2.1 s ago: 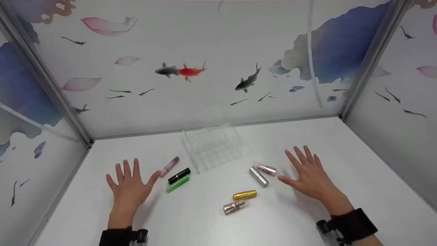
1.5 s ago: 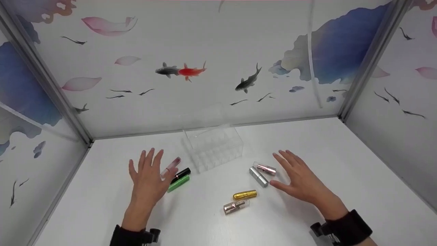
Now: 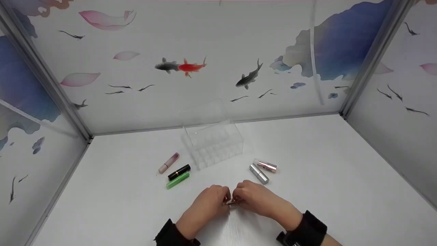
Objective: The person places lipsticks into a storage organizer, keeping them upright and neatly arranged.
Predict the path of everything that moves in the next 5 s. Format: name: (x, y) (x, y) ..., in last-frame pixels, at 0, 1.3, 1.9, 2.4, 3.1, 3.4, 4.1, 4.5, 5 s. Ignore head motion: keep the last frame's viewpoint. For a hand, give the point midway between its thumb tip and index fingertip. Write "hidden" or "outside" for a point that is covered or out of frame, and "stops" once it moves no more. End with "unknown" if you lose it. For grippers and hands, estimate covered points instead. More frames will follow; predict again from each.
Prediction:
bronze lipstick with clear cap: (232, 202) (217, 159) (207, 143) (200, 138) (198, 137) (197, 138) (197, 140) (197, 141) hidden
left hand: (230, 203) (221, 154) (210, 141) (204, 136) (202, 135) (201, 136) (199, 139) stops
right hand: (241, 202) (218, 158) (207, 143) (202, 136) (201, 135) (201, 135) (201, 140) stops

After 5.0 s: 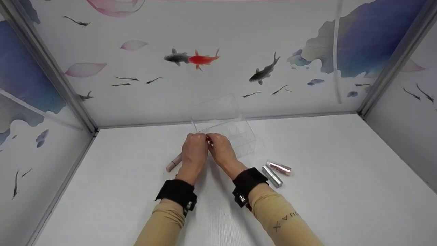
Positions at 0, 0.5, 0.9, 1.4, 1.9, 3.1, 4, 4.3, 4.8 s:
gold lipstick: (259, 202) (259, 202) (259, 202) (259, 202) (259, 202) (256, 180) (250, 170) (241, 162) (229, 144)
left hand: (208, 140) (210, 140) (217, 147) (239, 173) (248, 192) (255, 175) (252, 163) (242, 156) (230, 141)
right hand: (210, 141) (217, 145) (229, 155) (246, 171) (262, 197) (255, 181) (247, 167) (238, 158) (228, 142)

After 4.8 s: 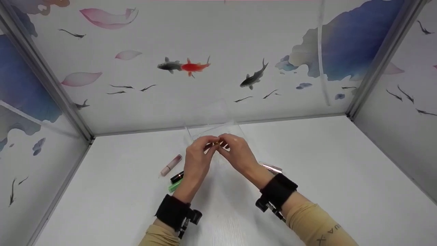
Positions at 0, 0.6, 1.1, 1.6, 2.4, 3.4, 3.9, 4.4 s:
gold lipstick: (218, 145) (207, 137) (206, 138) (206, 138) (207, 141) hidden hidden (207, 146)
left hand: (222, 144) (212, 135) (210, 136) (210, 136) (210, 139) (209, 140) (213, 144) (209, 160)
right hand: (219, 145) (210, 137) (208, 137) (211, 138) (212, 142) (214, 143) (223, 146) (228, 157)

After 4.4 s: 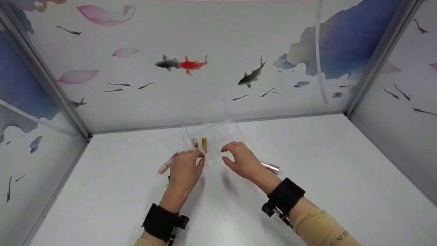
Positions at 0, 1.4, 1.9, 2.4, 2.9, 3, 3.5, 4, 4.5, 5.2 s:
green lipstick: hidden (184, 181) (196, 177) (200, 168) (205, 155) (208, 151) (214, 137) (211, 133) (210, 134) (211, 138)
left hand: (207, 158) (185, 182) (197, 179) (202, 166) (209, 151) (211, 147) (217, 132) (214, 128) (214, 129) (216, 132)
right hand: (225, 155) (203, 179) (202, 177) (204, 171) (208, 159) (210, 155) (216, 138) (213, 133) stops

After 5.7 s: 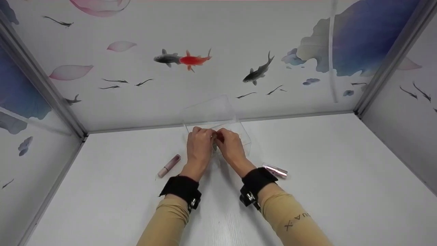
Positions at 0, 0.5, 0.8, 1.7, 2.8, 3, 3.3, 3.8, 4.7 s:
silver lipstick: (269, 181) (269, 181) (269, 181) (269, 181) (264, 179) (260, 179) (251, 174) (249, 172) (244, 160)
left hand: (218, 135) (218, 136) (218, 136) (222, 143) (242, 183) (245, 182) (249, 169) (251, 165) (241, 163)
right hand: (218, 138) (219, 138) (220, 138) (237, 139) (267, 177) (263, 178) (255, 175) (250, 174) (252, 155)

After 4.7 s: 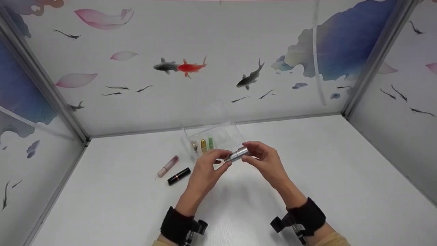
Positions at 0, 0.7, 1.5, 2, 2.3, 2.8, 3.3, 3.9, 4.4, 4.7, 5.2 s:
silver lipstick: (236, 154) (229, 151) (220, 134) (217, 131) (218, 130) (218, 133) (220, 135) hidden hidden hidden (219, 142)
left hand: (235, 159) (231, 149) (224, 130) (221, 128) (221, 128) (222, 129) (222, 133) (219, 135) stops
right hand: (245, 152) (233, 147) (223, 133) (220, 130) (220, 130) (221, 132) (222, 135) stops

